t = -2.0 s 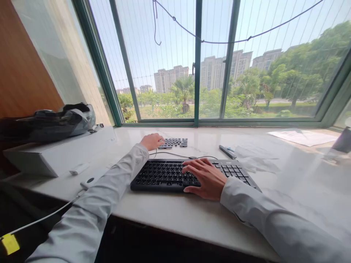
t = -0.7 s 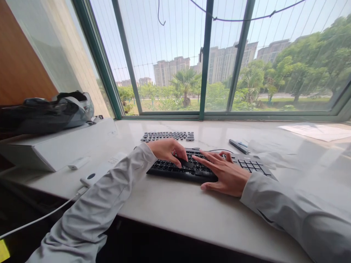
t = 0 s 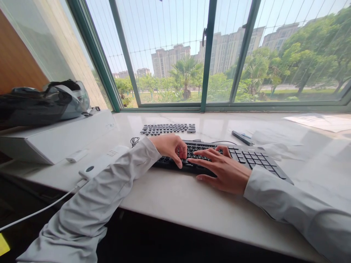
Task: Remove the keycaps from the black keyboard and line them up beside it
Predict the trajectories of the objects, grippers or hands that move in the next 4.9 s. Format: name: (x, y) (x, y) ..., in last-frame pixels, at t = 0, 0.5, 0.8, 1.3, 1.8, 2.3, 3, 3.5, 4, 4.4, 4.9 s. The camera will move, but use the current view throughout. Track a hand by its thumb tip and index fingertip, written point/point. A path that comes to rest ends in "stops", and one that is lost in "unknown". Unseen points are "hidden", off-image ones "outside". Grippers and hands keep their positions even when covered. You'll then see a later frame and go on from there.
long black spacebar keycap: (183, 164) (184, 163) (186, 164) (186, 164) (184, 162) (182, 162) (181, 163) (183, 162) (180, 172) stops
left hand: (182, 169)/(184, 160) (182, 169)/(184, 161) (182, 168)/(184, 160) (183, 169)/(184, 161) (176, 164)/(179, 160) (173, 162)/(174, 159) (174, 164)/(174, 161) (175, 162)/(175, 159) (173, 129)/(171, 131) (172, 136)/(169, 140) (164, 117)/(163, 122)
right hand: (198, 177)/(187, 160) (198, 175)/(187, 162) (198, 170)/(189, 161) (198, 166)/(190, 163) (195, 165)/(190, 166) (196, 164)/(195, 170) (201, 168)/(196, 170) (200, 164)/(193, 163) (200, 158)/(196, 152) (206, 150)/(207, 142) (204, 152)/(207, 152)

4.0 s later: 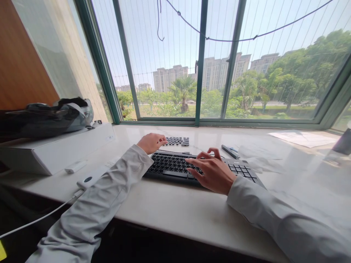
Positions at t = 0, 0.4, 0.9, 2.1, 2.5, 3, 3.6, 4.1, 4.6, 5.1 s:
left hand: (168, 142)/(166, 144) (167, 149)/(164, 152) (160, 132)/(159, 136) (152, 159)/(152, 159) (147, 161)/(146, 160) (146, 161)/(146, 160) (149, 158)/(152, 157) (149, 161)/(149, 159) (140, 167)/(141, 162) (152, 145)/(151, 145)
right hand: (189, 169)/(186, 163) (196, 162)/(198, 155) (194, 164)/(198, 164) (194, 167)/(196, 165) stops

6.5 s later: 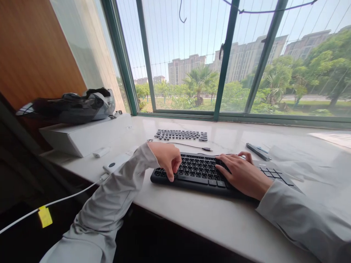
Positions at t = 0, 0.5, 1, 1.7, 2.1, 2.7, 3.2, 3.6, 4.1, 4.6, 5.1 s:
left hand: (173, 182)/(173, 173) (173, 181)/(173, 173) (174, 181)/(174, 174) (173, 182)/(172, 173) (172, 183)/(171, 173) (176, 157)/(170, 151) (172, 144)/(163, 150) (175, 146)/(165, 151) (167, 135)/(165, 137) (169, 140)/(169, 138) (173, 137)/(172, 135)
right hand: (217, 165)/(216, 161) (217, 166)/(216, 162) (212, 170)/(205, 166) (181, 185)/(174, 183) (180, 185)/(178, 185) (178, 186)/(176, 179) (178, 188)/(178, 175) (181, 187)/(180, 173) (182, 188)/(180, 173) (185, 189)/(181, 176) (185, 189)/(180, 175)

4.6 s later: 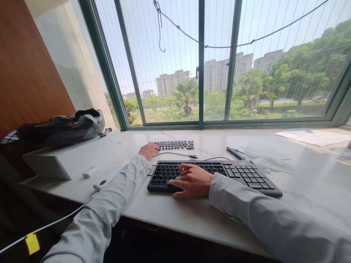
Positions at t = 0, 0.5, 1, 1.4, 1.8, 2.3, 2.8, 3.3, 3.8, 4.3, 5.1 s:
small black keycap: hidden (159, 146) (166, 174) (163, 179) (164, 180) stops
left hand: (159, 152)/(159, 149) (162, 148)/(161, 146) (166, 177)/(168, 174) (163, 183)/(169, 178) (164, 185)/(168, 180) (164, 185)/(167, 180) (164, 183)/(168, 179) (165, 182)/(169, 179) (164, 185)/(167, 180) stops

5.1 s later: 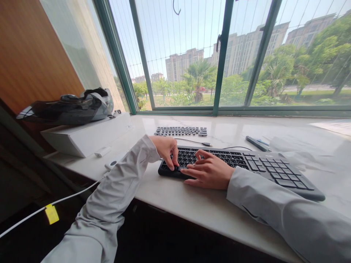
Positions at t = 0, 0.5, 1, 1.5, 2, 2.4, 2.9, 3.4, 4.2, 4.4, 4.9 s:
small black keycap: hidden hidden hidden hidden hidden hidden (164, 136) (172, 157) (170, 168) stops
left hand: (174, 172)/(178, 166) (173, 170)/(176, 167) (175, 170)/(179, 166) (174, 171)/(173, 158) (163, 133)/(160, 131) (166, 136)/(166, 134) (167, 137)/(166, 136) (171, 160)/(175, 155) (169, 171)/(171, 165) stops
right hand: (186, 181)/(181, 171) (185, 178)/(181, 171) (183, 174)/(178, 171) (180, 173)/(179, 173) (181, 173)/(177, 170) (181, 172)/(177, 168) (181, 172)/(178, 168) (182, 172)/(179, 169) (182, 172)/(179, 170) (182, 171)/(179, 170) (181, 174)/(175, 170)

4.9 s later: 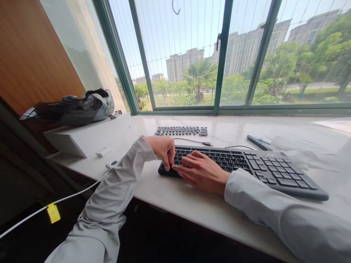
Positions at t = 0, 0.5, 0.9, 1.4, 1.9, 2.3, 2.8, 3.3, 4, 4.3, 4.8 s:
small black keycap: hidden hidden hidden hidden hidden (159, 137) (163, 134) (164, 162) (165, 167) stops
left hand: (170, 171)/(172, 166) (170, 170)/(173, 166) (170, 169)/(169, 157) (166, 138)/(162, 134) (160, 136)/(160, 134) (161, 138)/(161, 135) (165, 137)/(165, 135) (163, 166)/(165, 161) (164, 169)/(166, 164) stops
right hand: (181, 174)/(175, 170) (181, 174)/(172, 169) (180, 174)/(172, 170) (179, 174)/(171, 168) (179, 174)/(170, 165) (180, 174)/(170, 166) (180, 174)/(171, 166) (179, 174)/(170, 166) (179, 173)/(172, 167) (178, 178)/(169, 169) (176, 181)/(165, 167)

